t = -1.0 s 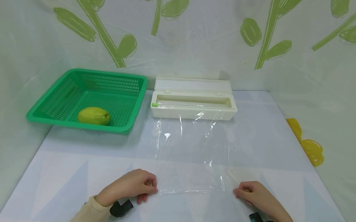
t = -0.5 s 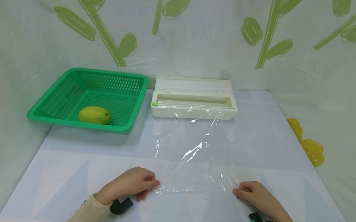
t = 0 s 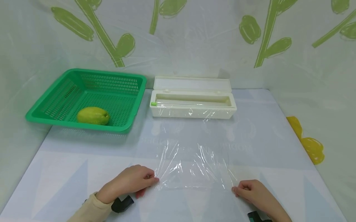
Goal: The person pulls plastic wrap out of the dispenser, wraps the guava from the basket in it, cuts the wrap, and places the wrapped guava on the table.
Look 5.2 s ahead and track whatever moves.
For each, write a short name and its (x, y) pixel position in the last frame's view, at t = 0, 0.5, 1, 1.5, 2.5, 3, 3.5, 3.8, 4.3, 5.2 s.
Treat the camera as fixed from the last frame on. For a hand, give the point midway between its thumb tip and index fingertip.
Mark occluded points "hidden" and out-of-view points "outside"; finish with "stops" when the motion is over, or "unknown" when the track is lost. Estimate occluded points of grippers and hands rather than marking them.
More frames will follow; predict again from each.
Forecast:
green guava: (93, 116) (93, 116) (93, 116) (93, 116) (93, 116) (93, 116) (93, 117) (94, 117) (97, 117) (106, 119)
left hand: (151, 186) (150, 186) (148, 175) (126, 149) (107, 118) (101, 114) (92, 110) (89, 110) (93, 111) (96, 112)

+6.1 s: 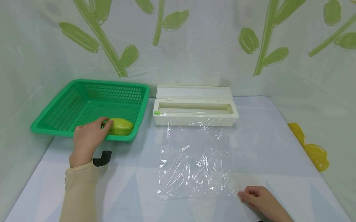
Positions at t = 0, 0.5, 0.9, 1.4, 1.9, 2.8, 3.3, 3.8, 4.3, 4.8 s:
left hand: (108, 120) (113, 121) (117, 121) (116, 121) (113, 121) (116, 122) (117, 122) (119, 122) (119, 122) (117, 119)

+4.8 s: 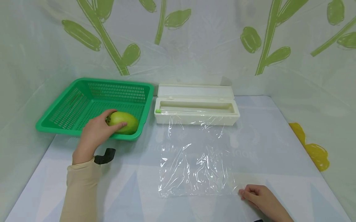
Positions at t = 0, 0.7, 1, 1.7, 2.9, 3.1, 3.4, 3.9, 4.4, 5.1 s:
green guava: (123, 123) (122, 120) (121, 120) (121, 117) (140, 117) (151, 120) (165, 123) (189, 126) (198, 132) (199, 141)
left hand: (118, 117) (115, 113) (114, 113) (112, 110) (130, 110) (141, 113) (157, 116) (184, 120) (193, 126) (199, 138)

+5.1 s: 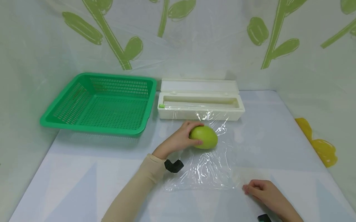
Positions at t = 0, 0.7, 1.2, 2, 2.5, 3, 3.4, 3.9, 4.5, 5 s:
clear plastic wrap sheet: (202, 155) (201, 155) (202, 155) (203, 155) (202, 153) (199, 151) (198, 147) (197, 145) stops
right hand: (246, 191) (245, 192) (246, 192) (246, 183) (232, 167) (213, 144) (206, 135) (201, 129) (199, 129) (196, 129)

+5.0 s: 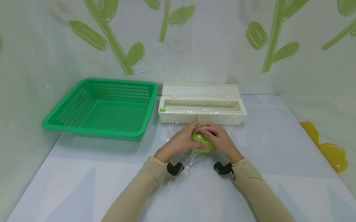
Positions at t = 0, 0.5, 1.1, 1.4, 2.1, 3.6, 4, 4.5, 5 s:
left hand: (200, 131) (198, 129) (201, 131) (201, 135) (196, 137) (185, 143) (184, 147) (188, 173) (177, 173)

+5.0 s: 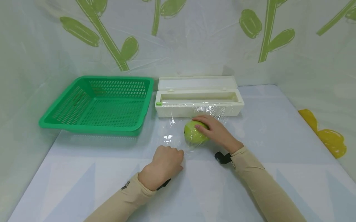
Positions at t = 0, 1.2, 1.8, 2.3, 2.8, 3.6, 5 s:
clear plastic wrap sheet: (190, 138) (191, 136) (192, 133) (192, 132) (194, 128) (199, 124) (197, 122)
left hand: (176, 166) (173, 156) (173, 144) (171, 145) (185, 135) (197, 123) (194, 117)

